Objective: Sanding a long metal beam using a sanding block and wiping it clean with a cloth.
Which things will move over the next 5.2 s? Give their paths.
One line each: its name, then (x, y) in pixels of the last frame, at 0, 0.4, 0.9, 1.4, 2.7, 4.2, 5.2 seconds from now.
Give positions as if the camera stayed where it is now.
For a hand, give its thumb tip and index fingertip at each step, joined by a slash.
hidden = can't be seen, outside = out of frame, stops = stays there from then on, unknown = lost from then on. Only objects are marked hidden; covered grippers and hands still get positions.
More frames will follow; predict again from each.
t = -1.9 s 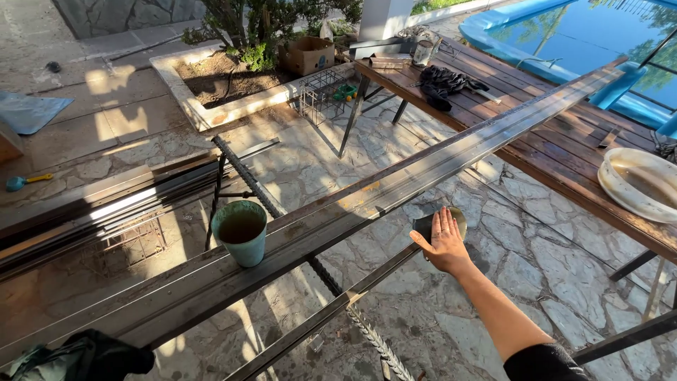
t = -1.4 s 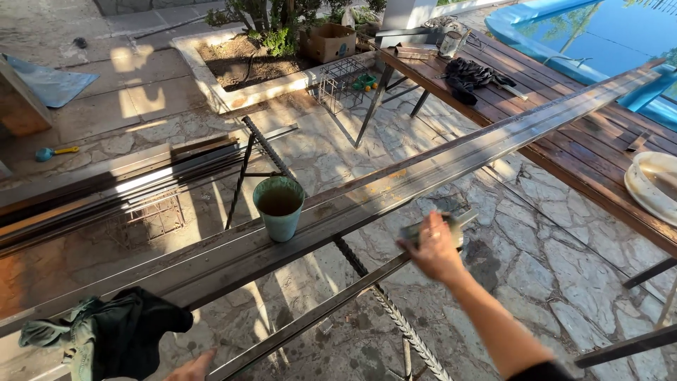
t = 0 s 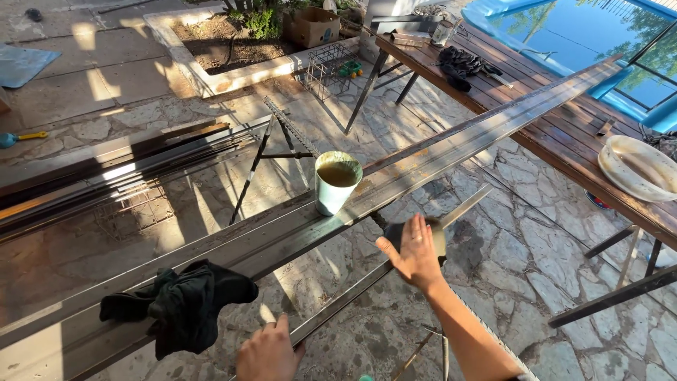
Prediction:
dark sandpaper pad: (416, 238) (415, 241) (428, 231) (414, 237) (378, 259) (352, 300) (347, 299)
left hand: (307, 350)/(284, 318) (302, 348)/(282, 323) (301, 346)/(279, 317) (308, 346)/(283, 325) (277, 340)/(277, 322) outside/(250, 316) outside/(218, 351)
right hand: (379, 243)/(410, 216) (378, 231)/(405, 210) (393, 220)/(421, 207) (382, 232)/(410, 208) (345, 274)/(377, 232) (309, 329)/(335, 266) (312, 338)/(343, 277)

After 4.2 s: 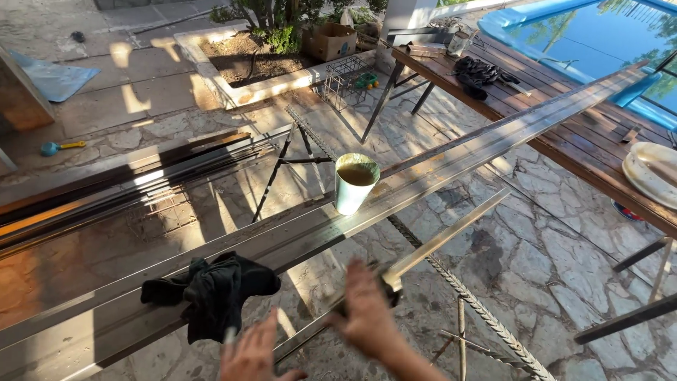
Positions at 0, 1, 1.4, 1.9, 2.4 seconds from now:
dark sandpaper pad: (368, 291) (364, 287) (316, 332) (313, 357) (319, 316)
left hand: (312, 375)/(272, 305) (279, 372)/(241, 338) (267, 375)/(240, 343) (252, 374)/(244, 363) outside/(239, 327)
right hand: (327, 317)/(352, 258) (330, 321)/(360, 267) (296, 378)/(319, 304) outside/(316, 332) (273, 324)/(318, 275)

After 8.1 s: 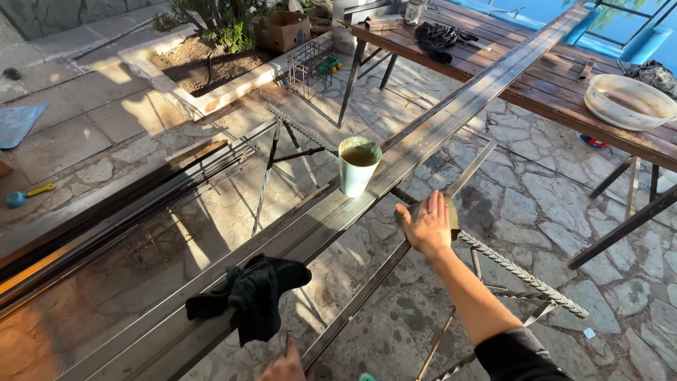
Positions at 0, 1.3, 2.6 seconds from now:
dark sandpaper pad: (429, 219) (346, 319) (385, 260)
right hand: (397, 205)/(428, 192) (332, 372)/(344, 296) (352, 300)/(372, 247)

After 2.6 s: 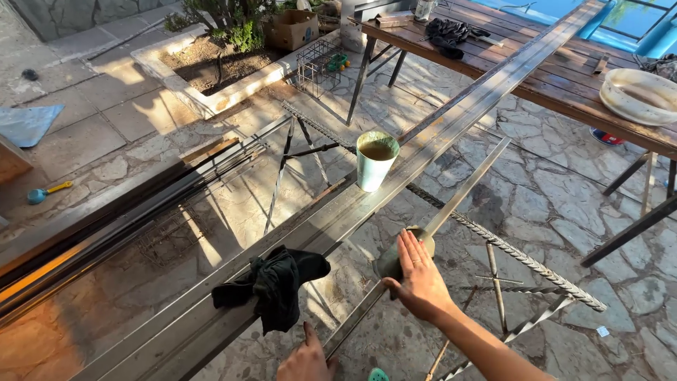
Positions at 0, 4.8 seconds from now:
dark sandpaper pad: (404, 256) (476, 167)
right hand: (373, 294)/(391, 243) (447, 163)/(476, 152)

